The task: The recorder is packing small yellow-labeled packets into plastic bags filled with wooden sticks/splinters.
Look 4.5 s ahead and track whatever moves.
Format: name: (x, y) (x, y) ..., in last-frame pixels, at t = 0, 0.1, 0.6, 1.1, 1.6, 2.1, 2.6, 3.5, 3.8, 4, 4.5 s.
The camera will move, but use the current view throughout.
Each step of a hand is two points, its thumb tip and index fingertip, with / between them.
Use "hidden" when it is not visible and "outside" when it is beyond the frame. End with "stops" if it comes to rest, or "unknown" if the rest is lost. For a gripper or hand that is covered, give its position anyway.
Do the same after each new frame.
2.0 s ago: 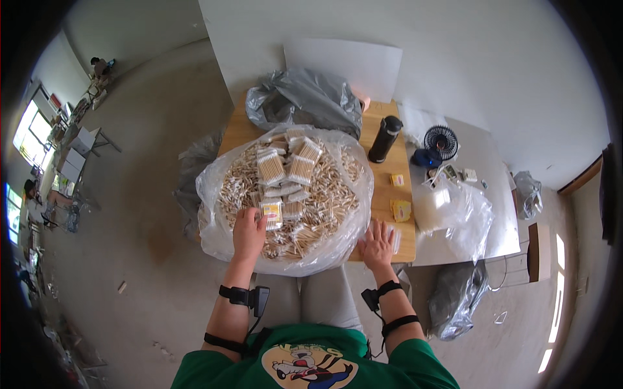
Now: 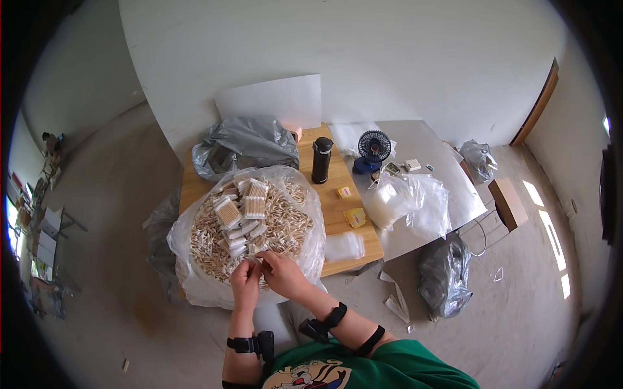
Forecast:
clear plastic cotton swab packet: (256, 259) (257, 258) (257, 258) (259, 257) (269, 248) (267, 267) (269, 264) (259, 256) (266, 261) stops
left hand: (260, 265)/(258, 271) (259, 266)/(257, 271) (260, 269)/(257, 272) (258, 270)/(255, 274) (250, 258)/(242, 255) (253, 258)/(251, 259) (251, 257)/(251, 257) (228, 254)/(229, 259) (238, 255)/(241, 265) (247, 259)/(247, 268) (244, 256)/(243, 262)
right hand: (266, 268)/(261, 256) (266, 269)/(261, 256) (267, 270)/(262, 253) (265, 263)/(263, 250) (279, 252)/(276, 244) (264, 256)/(262, 246) (266, 251)/(265, 250) (266, 254)/(265, 255) (270, 255)/(269, 254) (268, 257)/(267, 255) (271, 248)/(271, 253)

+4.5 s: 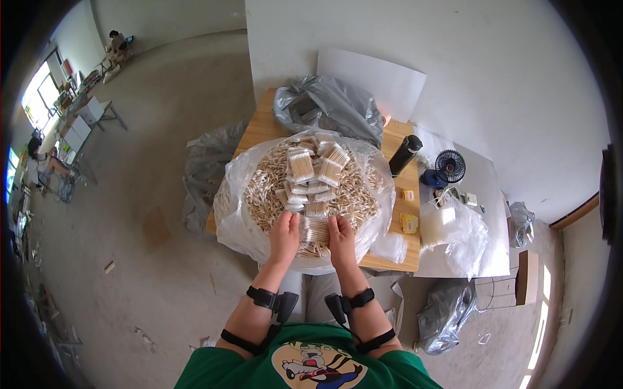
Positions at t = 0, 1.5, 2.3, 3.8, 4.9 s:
clear plastic cotton swab packet: (314, 230) (307, 222) (371, 255) (389, 247) (389, 247)
small yellow label: hidden (380, 235) (409, 218) (409, 224) (409, 224)
clear plastic cotton swab packet: hidden hidden hidden (297, 199) (308, 235)
left hand: (300, 215)/(295, 220) (286, 208)/(282, 212) (359, 238)/(354, 240) (290, 204)/(291, 197) (303, 216)/(300, 218)
right hand: (328, 218)/(325, 223) (377, 245)/(379, 234) (404, 224)/(412, 220) (399, 262)/(402, 255) (321, 228)/(322, 226)

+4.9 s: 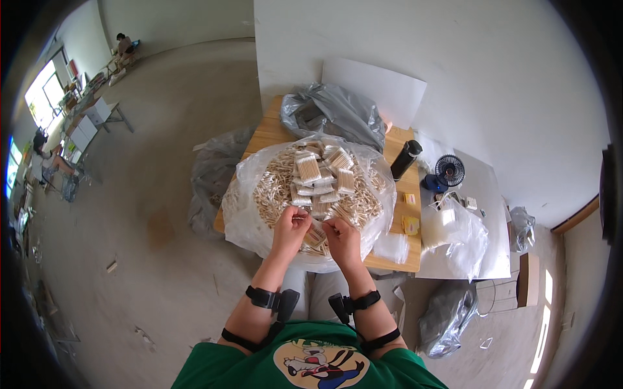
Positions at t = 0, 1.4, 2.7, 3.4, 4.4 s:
clear plastic cotton swab packet: (313, 233) (324, 236) (318, 235) (310, 215) (314, 228)
small yellow label: hidden hidden hidden (311, 212) (315, 225)
left hand: (309, 215)/(306, 216) (320, 241)/(317, 242) (316, 224)/(310, 224) (298, 211)/(296, 216) (301, 213)/(296, 218)
right hand: (326, 226)/(327, 224) (339, 237)/(339, 230) (324, 221)/(325, 220) (333, 217)/(326, 216) (331, 214)/(327, 222)

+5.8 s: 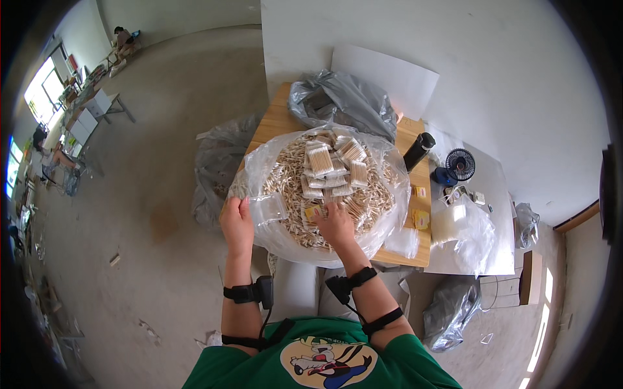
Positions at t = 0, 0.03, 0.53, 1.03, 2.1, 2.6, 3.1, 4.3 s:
clear plastic cotton swab packet: (267, 209) (267, 209) (279, 212) (351, 242) (404, 242) stops
small yellow label: (311, 212) (312, 212) (317, 209) (417, 219) stops
left hand: (247, 199)/(242, 207) (247, 200)/(242, 208) (260, 202)/(255, 208) (345, 224)/(340, 231) (321, 226)/(309, 202) unknown
right hand: (318, 211)/(327, 208) (317, 212)/(327, 208) (325, 213)/(327, 210) (419, 220)/(423, 222) (393, 240)/(405, 225) (383, 240)/(392, 224) (397, 238)/(399, 224) (393, 241)/(400, 232)

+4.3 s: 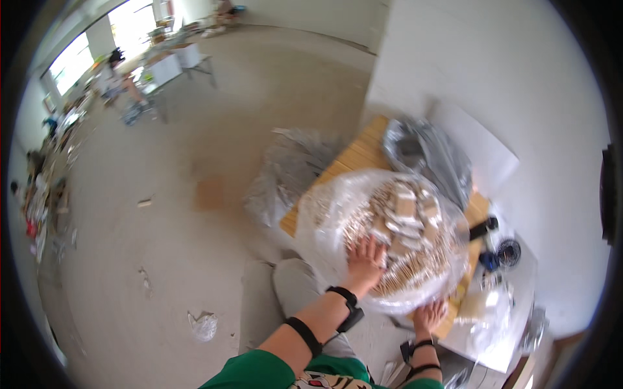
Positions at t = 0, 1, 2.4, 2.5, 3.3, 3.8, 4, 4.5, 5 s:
clear plastic cotton swab packet: hidden hidden hidden hidden (399, 251) (407, 260) (395, 266) (393, 267) (392, 272)
left hand: (387, 268)/(385, 245) (382, 267)/(379, 242) (369, 267)/(369, 261) (365, 272)/(364, 263) (384, 272)/(378, 269) (397, 271)/(396, 276) (395, 275)/(389, 278) (393, 279)/(387, 279) (389, 278)/(385, 277)
right hand: (424, 307)/(432, 301) (426, 307)/(439, 299) (392, 263)/(391, 247) (396, 259)/(394, 247) (404, 261)/(408, 251) (413, 272)/(422, 262) (403, 279)/(409, 269) (397, 283)/(401, 273) (403, 280)/(409, 273)

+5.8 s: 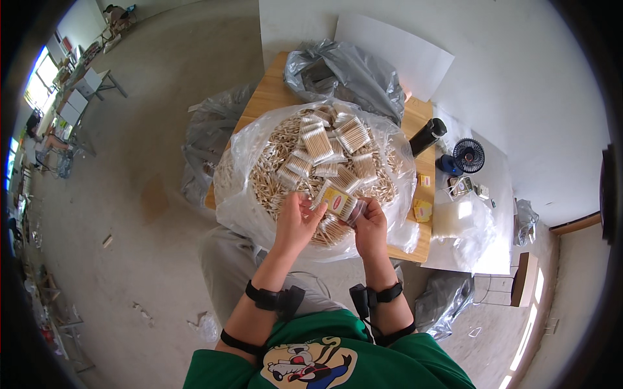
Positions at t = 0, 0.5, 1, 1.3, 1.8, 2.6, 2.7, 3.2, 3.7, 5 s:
clear plastic cotton swab packet: (339, 202) (330, 208) (330, 216) (324, 208) (334, 204) (339, 210) (331, 209) (308, 203) (281, 192) (338, 220)
small yellow label: (336, 201) (331, 205) (326, 209) (323, 211) (331, 205) (338, 210) (331, 209) (335, 204) (322, 193) (422, 209)
left hand: (323, 204)/(313, 201) (326, 210)/(321, 204) (328, 206)/(324, 207) (316, 190)/(311, 196) (318, 189)/(311, 197) (324, 195)/(318, 203) (320, 194)/(314, 203) (288, 186)/(285, 194) (258, 180)/(256, 191) (317, 201)/(316, 210)
right hand: (353, 208)/(353, 203) (337, 207)/(337, 199) (340, 205)/(344, 204) (343, 196)/(340, 195) (343, 203)/(343, 198) (354, 196)/(349, 203) (349, 194)/(344, 203) (350, 190)/(347, 198) (337, 195)/(344, 191) (422, 211)/(427, 215)

